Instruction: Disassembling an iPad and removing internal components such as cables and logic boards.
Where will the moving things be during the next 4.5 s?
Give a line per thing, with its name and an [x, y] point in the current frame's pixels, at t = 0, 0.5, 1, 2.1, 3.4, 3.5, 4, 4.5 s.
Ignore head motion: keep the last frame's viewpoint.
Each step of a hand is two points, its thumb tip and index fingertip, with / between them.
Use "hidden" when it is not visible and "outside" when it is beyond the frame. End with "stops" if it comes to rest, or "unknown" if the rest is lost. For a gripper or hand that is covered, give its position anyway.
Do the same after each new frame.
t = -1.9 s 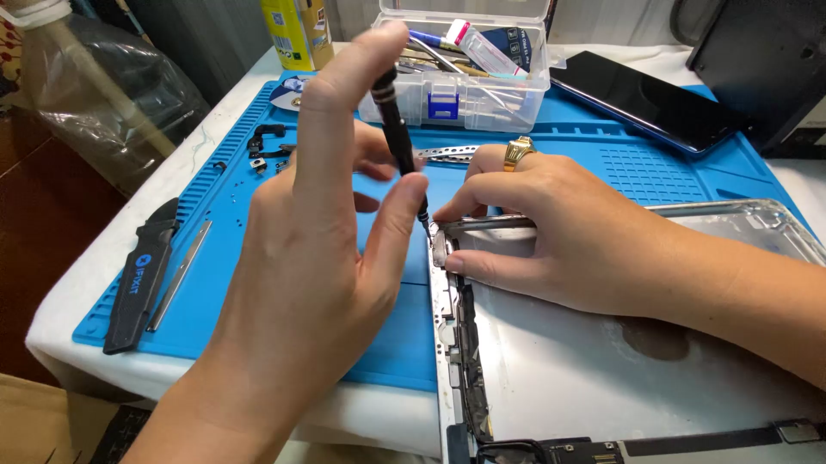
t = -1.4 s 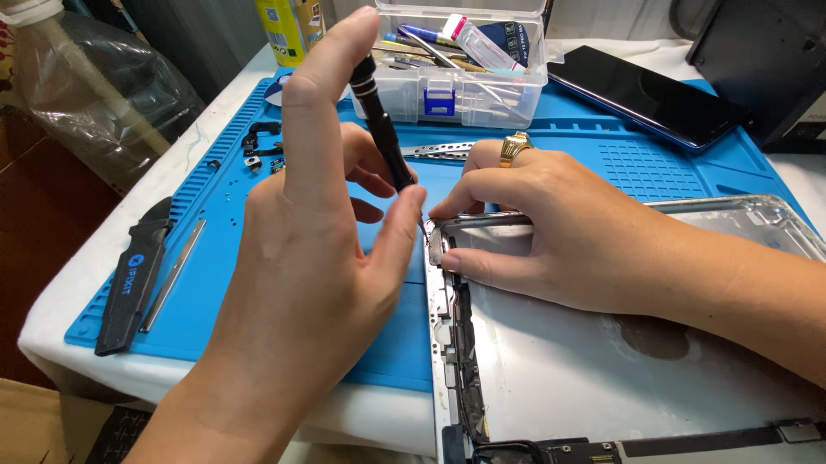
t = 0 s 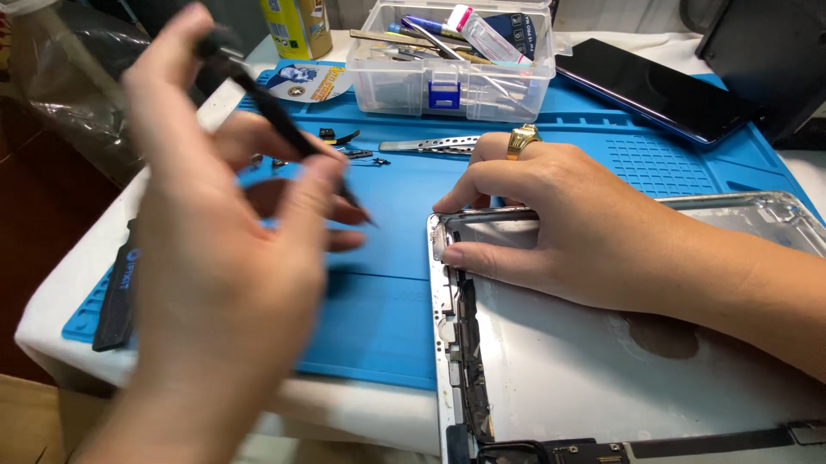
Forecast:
black precision screwdriver: [287, 126] [378, 145] [411, 135] [400, 138] [346, 121] [260, 97] [158, 113] [310, 108]
left hand: [320, 161]/[197, 14] [393, 190]/[320, 25] [434, 180]/[394, 11] [394, 188]/[366, 9] [375, 181]/[275, 9] [300, 146]/outside [206, 150]/[153, 116] [351, 148]/[247, 8]

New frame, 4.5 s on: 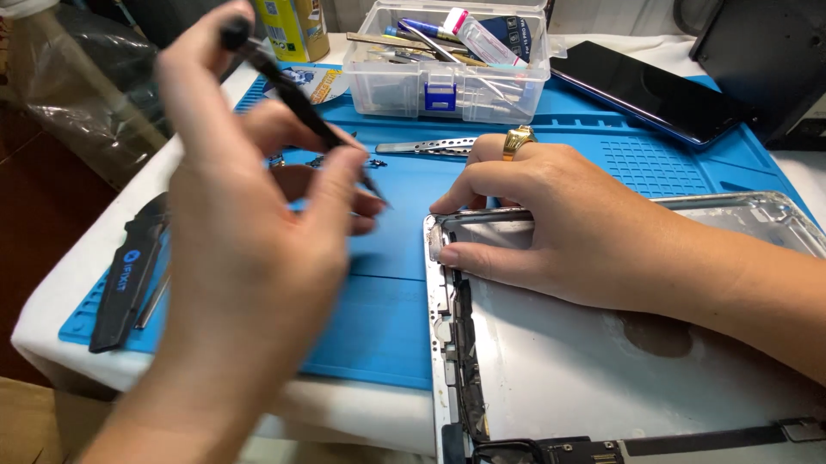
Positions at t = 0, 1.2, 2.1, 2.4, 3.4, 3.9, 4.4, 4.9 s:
black precision screwdriver: [305, 111] [373, 138] [406, 151] [417, 159] [418, 151] [414, 151] [410, 154] [333, 128]
opened silver iPad housing: [653, 349] [648, 346] [646, 331] [645, 326] [643, 337] stops
left hand: [346, 150]/[240, 11] [390, 176]/[312, 22] [416, 198]/[389, 43] [419, 193]/[419, 67] [448, 162]/[435, 61] [453, 167]/[430, 60] [447, 183]/[409, 57] [370, 164]/[251, 9]
right hand: [447, 261]/[446, 228] [445, 257]/[446, 224] [442, 256]/[452, 236] [439, 257]/[463, 225] [437, 263]/[461, 238] [436, 263]/[458, 236] [436, 266]/[453, 242] [434, 268]/[444, 235]

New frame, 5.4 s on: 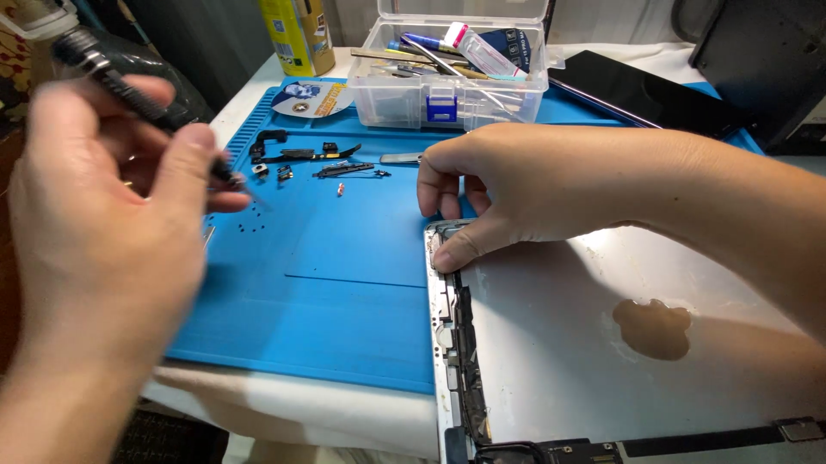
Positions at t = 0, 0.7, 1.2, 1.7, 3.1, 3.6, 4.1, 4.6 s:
black precision screwdriver: [152, 113] [85, 124] [293, 174] [380, 187] [394, 196] [424, 207] [406, 202] [408, 202]
opened silver iPad housing: [648, 345] [650, 347] [652, 335] [655, 332] [654, 333] [655, 334] [650, 334] [648, 327]
left hand: [194, 133]/[152, 92] [125, 114]/[81, 91] [331, 196]/[252, 95] [408, 213]/[324, 64] [420, 225]/[351, 72] [462, 243]/[417, 92] [407, 240]/[383, 83] [412, 234]/[377, 77]
right hand: [438, 278]/[444, 233] [439, 272]/[435, 238] [466, 213]/[441, 221] [475, 208]/[464, 203] [478, 213]/[468, 211] [477, 238]/[470, 228] [505, 328]/[443, 240] [504, 320]/[442, 234]

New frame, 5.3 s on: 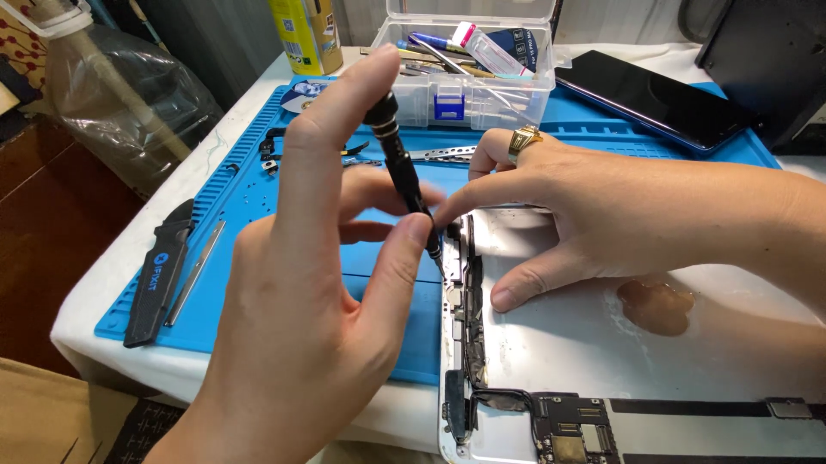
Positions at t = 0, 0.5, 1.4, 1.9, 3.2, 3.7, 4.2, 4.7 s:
black precision screwdriver: [407, 186] [366, 164] [152, 93] [383, 192] [422, 188] [419, 191] [416, 187] [423, 187]
left hand: [409, 237]/[365, 58] [406, 217]/[290, 45] [194, 103]/[134, 68] [402, 240]/[317, 75] [431, 242]/[395, 62] [427, 243]/[380, 70] [426, 243]/[373, 65] [429, 246]/[387, 63]

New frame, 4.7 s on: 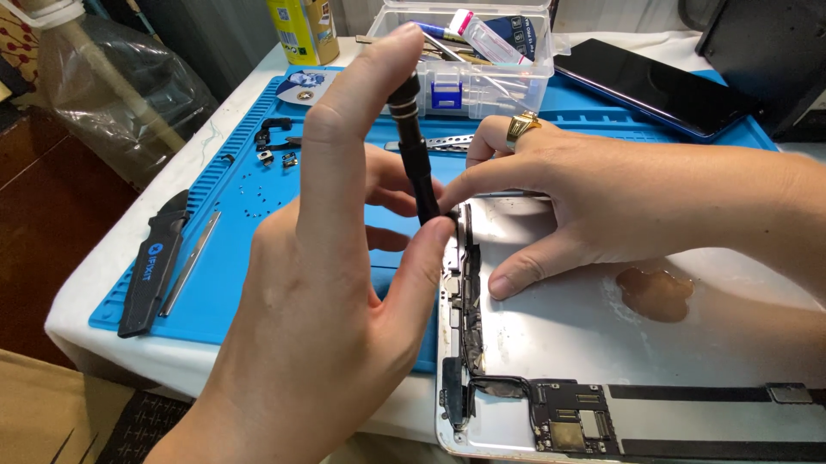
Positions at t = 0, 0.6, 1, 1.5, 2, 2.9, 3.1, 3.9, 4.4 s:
black precision screwdriver: [419, 175] [202, 88] [198, 103] [323, 151] [388, 197] [424, 195] [417, 193] [416, 195] [409, 201]
left hand: [426, 235]/[381, 46] [252, 140]/[185, 40] [240, 123]/[187, 106] [362, 189]/[277, 75] [410, 247]/[326, 74] [371, 233]/[287, 86] [363, 235]/[281, 93] [358, 238]/[283, 123] [362, 238]/[296, 132]
right hand: [505, 298]/[451, 216] [497, 302]/[441, 232] [499, 303]/[440, 235] [504, 304]/[440, 232] [502, 306]/[444, 228] [507, 301]/[456, 231] [508, 302]/[452, 233] stops

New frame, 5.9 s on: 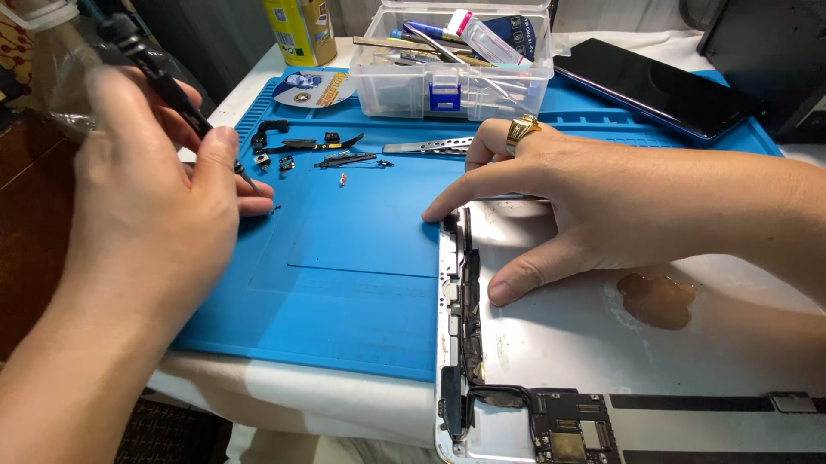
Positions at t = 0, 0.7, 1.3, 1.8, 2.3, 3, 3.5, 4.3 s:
black precision screwdriver: [181, 103] [350, 215] [369, 242] [328, 226] [346, 205] [411, 231] [393, 220] [414, 212]
opened silver iPad housing: [652, 314] [650, 307] [657, 304] [656, 300] [647, 262] [643, 263] [645, 263] [651, 261]
left hand: [221, 127]/[173, 103] [379, 253]/[296, 109] [395, 261]/[307, 106] [371, 258]/[263, 90] [383, 266]/[277, 72] [396, 282]/[336, 80] [389, 279]/[324, 96] [368, 263]/[310, 122]
right hand: [498, 303]/[439, 234] [502, 296]/[437, 229] [508, 292]/[444, 225] [631, 424]/[493, 381] [551, 398]/[486, 314] [484, 354]/[443, 293] [484, 352]/[435, 283] [480, 340]/[491, 346]

